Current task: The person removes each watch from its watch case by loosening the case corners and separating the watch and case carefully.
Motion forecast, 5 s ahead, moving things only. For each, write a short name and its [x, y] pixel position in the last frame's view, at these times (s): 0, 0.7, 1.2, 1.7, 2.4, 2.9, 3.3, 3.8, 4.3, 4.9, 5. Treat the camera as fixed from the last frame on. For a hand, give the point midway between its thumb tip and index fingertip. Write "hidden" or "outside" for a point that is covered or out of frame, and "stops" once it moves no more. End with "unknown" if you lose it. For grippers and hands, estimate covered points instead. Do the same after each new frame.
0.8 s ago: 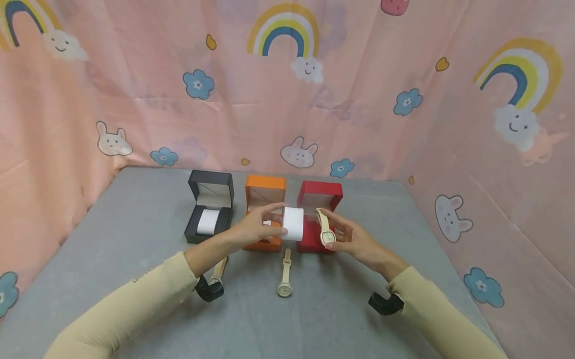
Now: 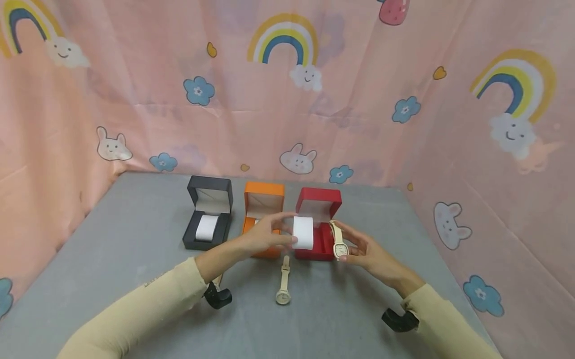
white watch cushion: [303, 232] [309, 238] [314, 241] [316, 247] [318, 254] [316, 252] [315, 252] [314, 250] [314, 249] [316, 245] [316, 244]
cream watch with square face: [340, 244] [349, 250] [356, 253] [359, 263] [361, 278] [361, 284] stops
left hand: [304, 226] [311, 231] [316, 235] [318, 240] [321, 246] [319, 246] [319, 245] [317, 244] [317, 242] stops
right hand: [343, 238] [352, 244] [359, 248] [362, 258] [364, 271] [363, 279] [362, 280] [361, 282] [361, 282] stops

